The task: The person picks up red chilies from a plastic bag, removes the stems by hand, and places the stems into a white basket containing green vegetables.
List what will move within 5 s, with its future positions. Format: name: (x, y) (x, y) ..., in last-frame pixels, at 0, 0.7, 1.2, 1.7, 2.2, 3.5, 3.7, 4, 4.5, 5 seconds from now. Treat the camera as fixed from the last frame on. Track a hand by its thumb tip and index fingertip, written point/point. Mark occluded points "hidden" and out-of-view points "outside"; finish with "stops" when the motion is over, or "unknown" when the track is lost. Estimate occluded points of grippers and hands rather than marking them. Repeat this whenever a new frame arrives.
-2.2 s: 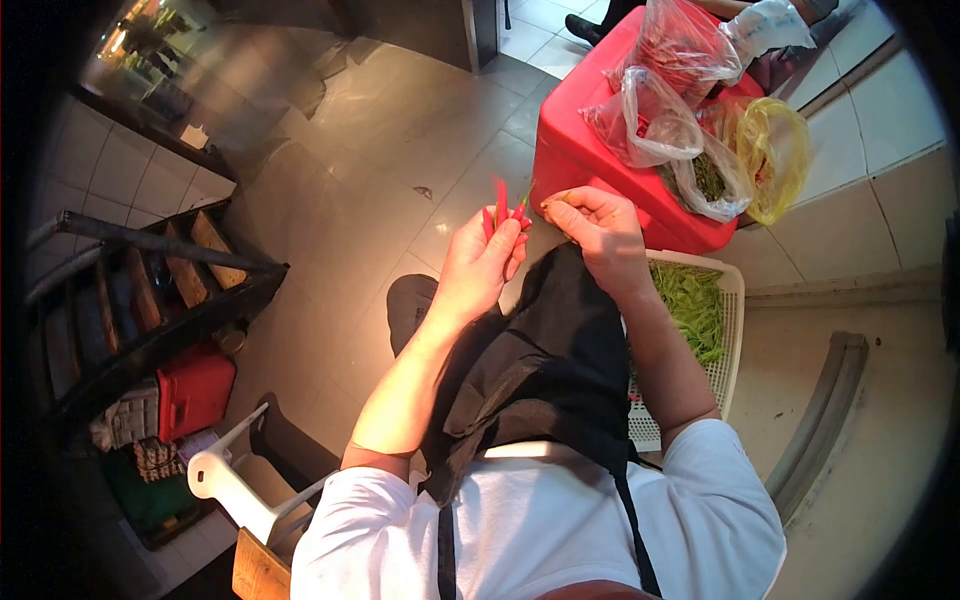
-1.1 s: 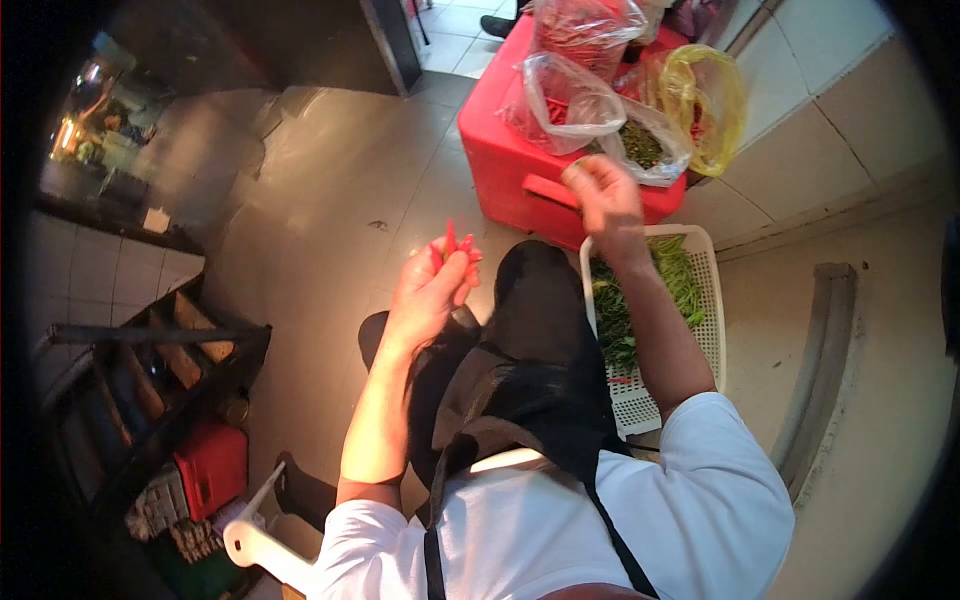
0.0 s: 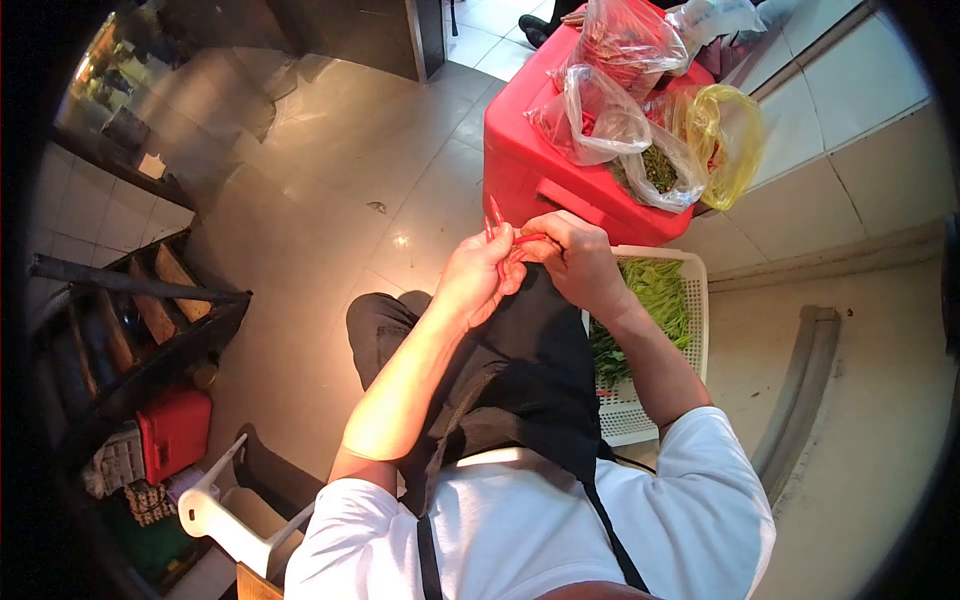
bunch of red chilies: (507, 234) (508, 214) (483, 225) (474, 230) (508, 250) (531, 270) (526, 258) (520, 256) stops
left hand: (507, 221)/(522, 237) (525, 219)/(539, 216) (493, 212)/(526, 208) (495, 229)/(511, 224) (500, 221)/(522, 214) (528, 275)/(533, 271) (529, 263)/(532, 270) (525, 264)/(526, 270) (523, 266)/(526, 268) (523, 271)/(521, 265)
right hand: (529, 246)/(529, 239) (627, 113)/(631, 99) (554, 187)/(559, 180) (509, 240)/(513, 215) (539, 230)/(543, 219) (541, 263)/(539, 260) (539, 257)/(535, 252) (539, 260)/(539, 237) stops

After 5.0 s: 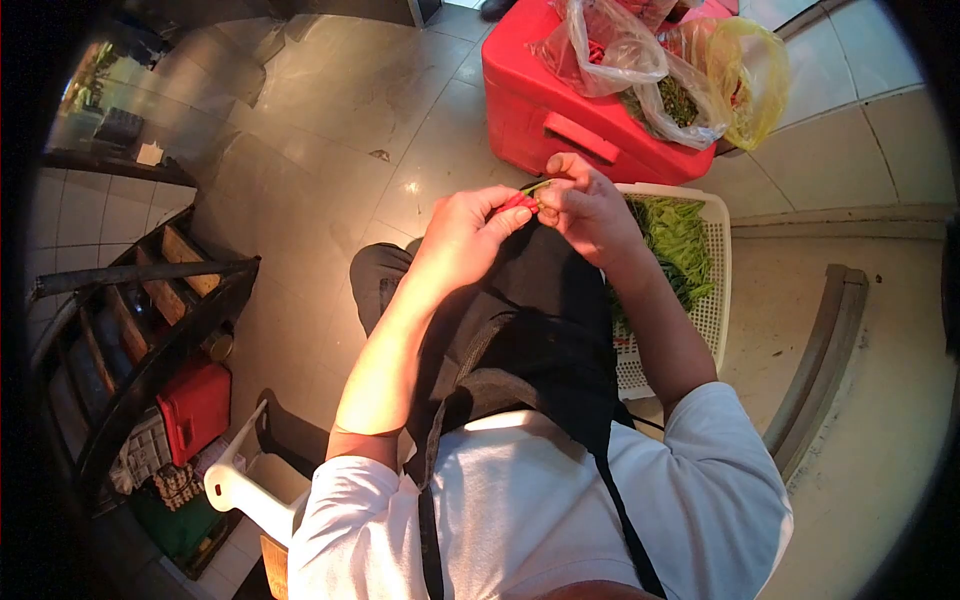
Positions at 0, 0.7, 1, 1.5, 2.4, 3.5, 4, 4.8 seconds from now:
bunch of red chilies: (519, 202) (537, 226) (534, 213) (567, 191) hidden hidden hidden hidden
bunch of red chilies: hidden hidden hidden hidden hidden hidden (746, 76) (780, 69)
left hand: (524, 213)/(522, 206) (537, 228)/(538, 234) (536, 217)/(545, 220) (565, 198)/(562, 165) (470, 229)/(462, 200) (423, 259)/(428, 247) (404, 271)/(412, 259) (493, 221)/(503, 207)
right hand: (544, 196)/(542, 168) (554, 206)/(553, 175) (652, 130)/(659, 125) (602, 190)/(591, 167) (668, 11)/(667, 13) (711, 92)/(711, 80) (735, 63)/(736, 61) (782, 55)/(779, 53)

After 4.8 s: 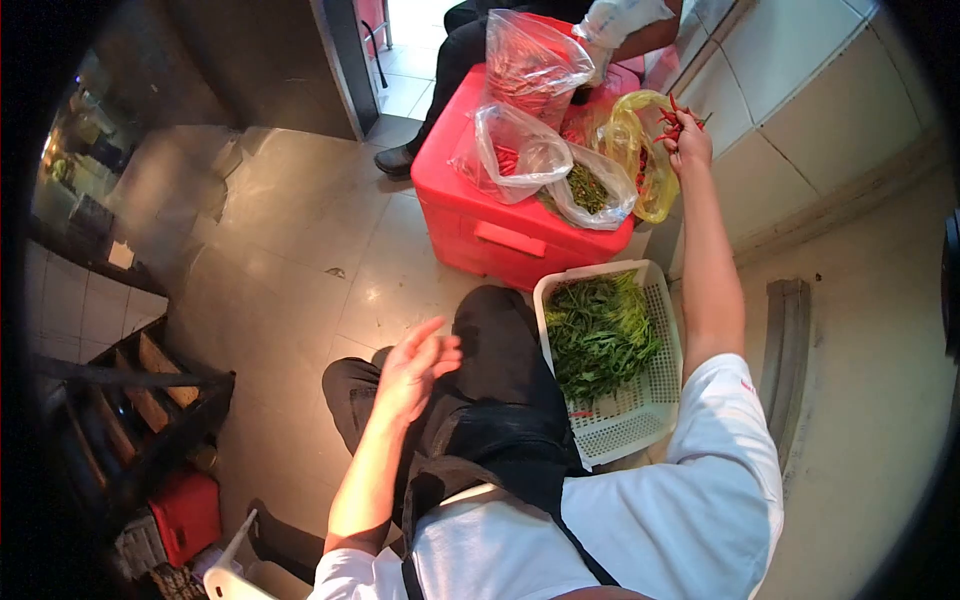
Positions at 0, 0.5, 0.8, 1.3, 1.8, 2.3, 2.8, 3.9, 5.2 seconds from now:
bunch of red chilies: (677, 124) (453, 282) (430, 302) (424, 304) (416, 307) (407, 303) (423, 312) (398, 370) (292, 314)
left hand: (433, 337)/(442, 321) (421, 264)/(457, 249) (392, 289)/(415, 259) (389, 300)/(421, 276) (376, 294)/(407, 262) (402, 292)/(422, 266) (433, 304)/(440, 293) (415, 365)/(420, 372) (297, 311)/(299, 303)
right hand: (677, 111)/(674, 109) (440, 273)/(440, 255) (413, 298)/(416, 281) (416, 304)/(413, 296) (413, 301)/(412, 270) (423, 268)/(412, 263) (418, 259)/(404, 262) (379, 337)/(383, 360) (356, 294)/(357, 295)

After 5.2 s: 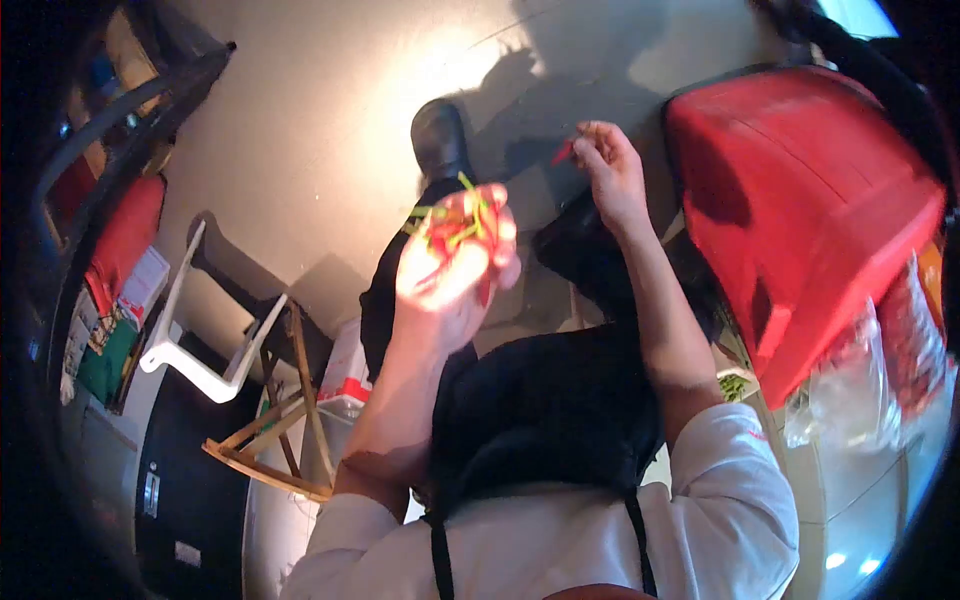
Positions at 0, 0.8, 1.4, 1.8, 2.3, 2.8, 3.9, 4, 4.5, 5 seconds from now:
bunch of red chilies: (458, 225) (607, 537) (624, 565) (621, 563) (628, 552) (650, 557) (633, 543) (641, 545) (659, 546) (652, 542)
left hand: (484, 241)/(493, 190) (622, 545)/(636, 530) (630, 571)/(644, 554) (627, 566)/(640, 556) (634, 555)/(649, 541) (655, 564)/(672, 547) (644, 550)/(659, 531) (647, 552)/(663, 535) (666, 549)/(672, 539) (665, 546)/(669, 535)
right hand: (580, 141)/(577, 137) (640, 544)/(643, 536) (664, 574)/(664, 566) (653, 562)/(651, 547) (781, 506)/(782, 495) (770, 514)/(779, 502) (772, 538)/(774, 531) (812, 499)/(815, 489) (666, 546)/(678, 543) (660, 549)/(667, 545)

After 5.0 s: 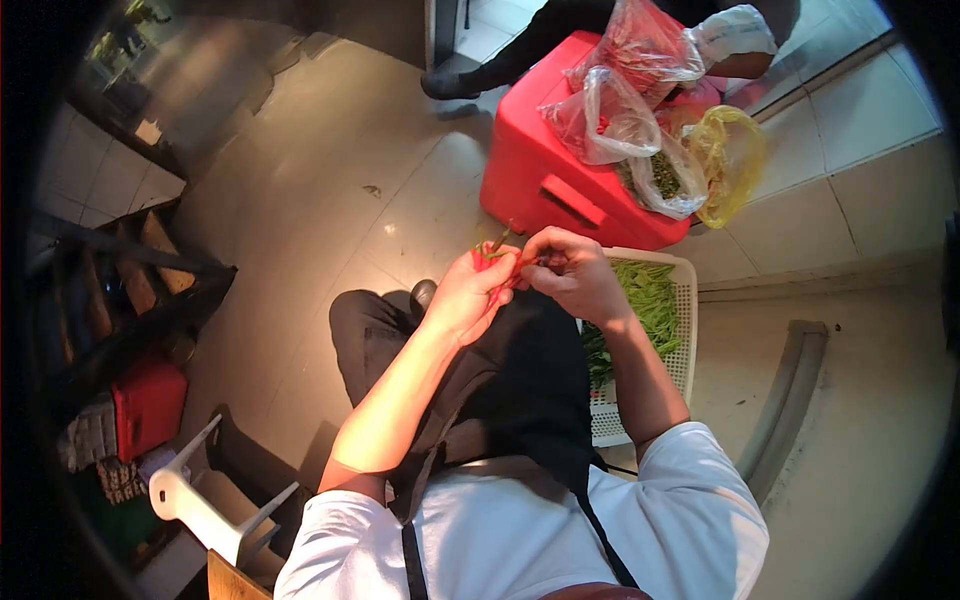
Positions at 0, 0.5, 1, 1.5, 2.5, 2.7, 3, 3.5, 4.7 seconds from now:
bunch of red chilies: (494, 258) (469, 246) (477, 251) (477, 255) (499, 260) (502, 256) (504, 257) (501, 263) (507, 251)
left hand: (509, 249)/(518, 253) (486, 241)/(503, 232) (489, 242)/(512, 249) (473, 239)/(502, 235) (513, 263)/(521, 253) (515, 259)/(525, 252) (527, 263)/(533, 272) (524, 272)/(530, 277) (521, 260)/(519, 250)
right hand: (528, 268)/(528, 260) (623, 112)/(628, 98) (540, 192)/(535, 184) (513, 251)/(513, 245) (554, 244)/(553, 240) (552, 241)/(551, 235) (531, 258)/(527, 249) (520, 260)/(521, 258) (527, 245)/(529, 241)

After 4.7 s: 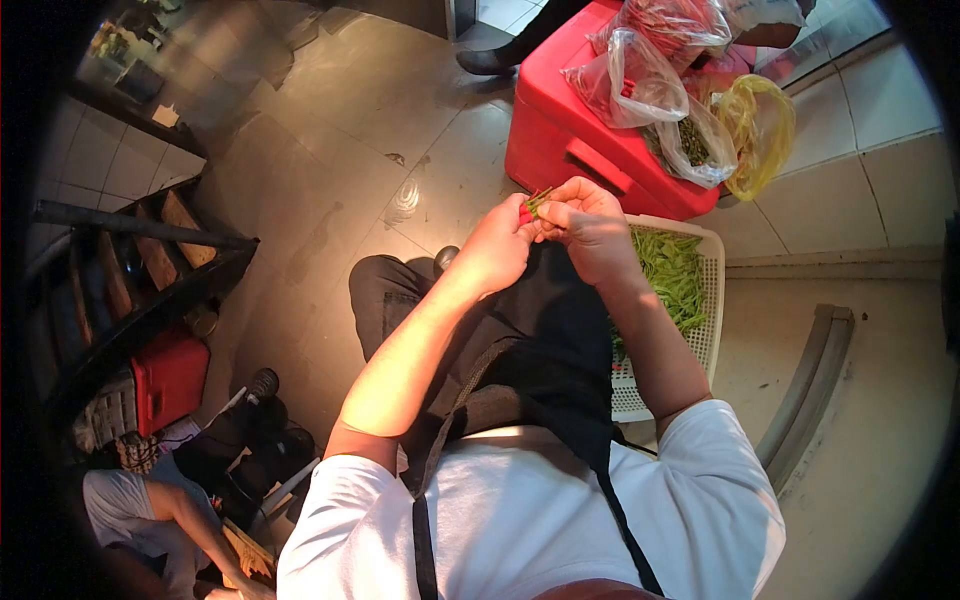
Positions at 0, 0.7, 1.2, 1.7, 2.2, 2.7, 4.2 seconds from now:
bunch of red chilies: (528, 211) (538, 222) (548, 231) (520, 236) (511, 230) (514, 227) (522, 224)
left hand: (542, 221)/(540, 211) (549, 232)/(557, 229) (569, 246)/(582, 244) (546, 250)/(558, 251) (531, 246)/(548, 247) (532, 234)/(540, 243) (543, 232)/(557, 228)
right hand: (547, 203)/(550, 200) (706, 128)/(705, 125) (576, 215)/(566, 191) (535, 225)/(536, 215) (527, 218)/(529, 216) (540, 211)/(545, 210) (548, 196)/(544, 189)

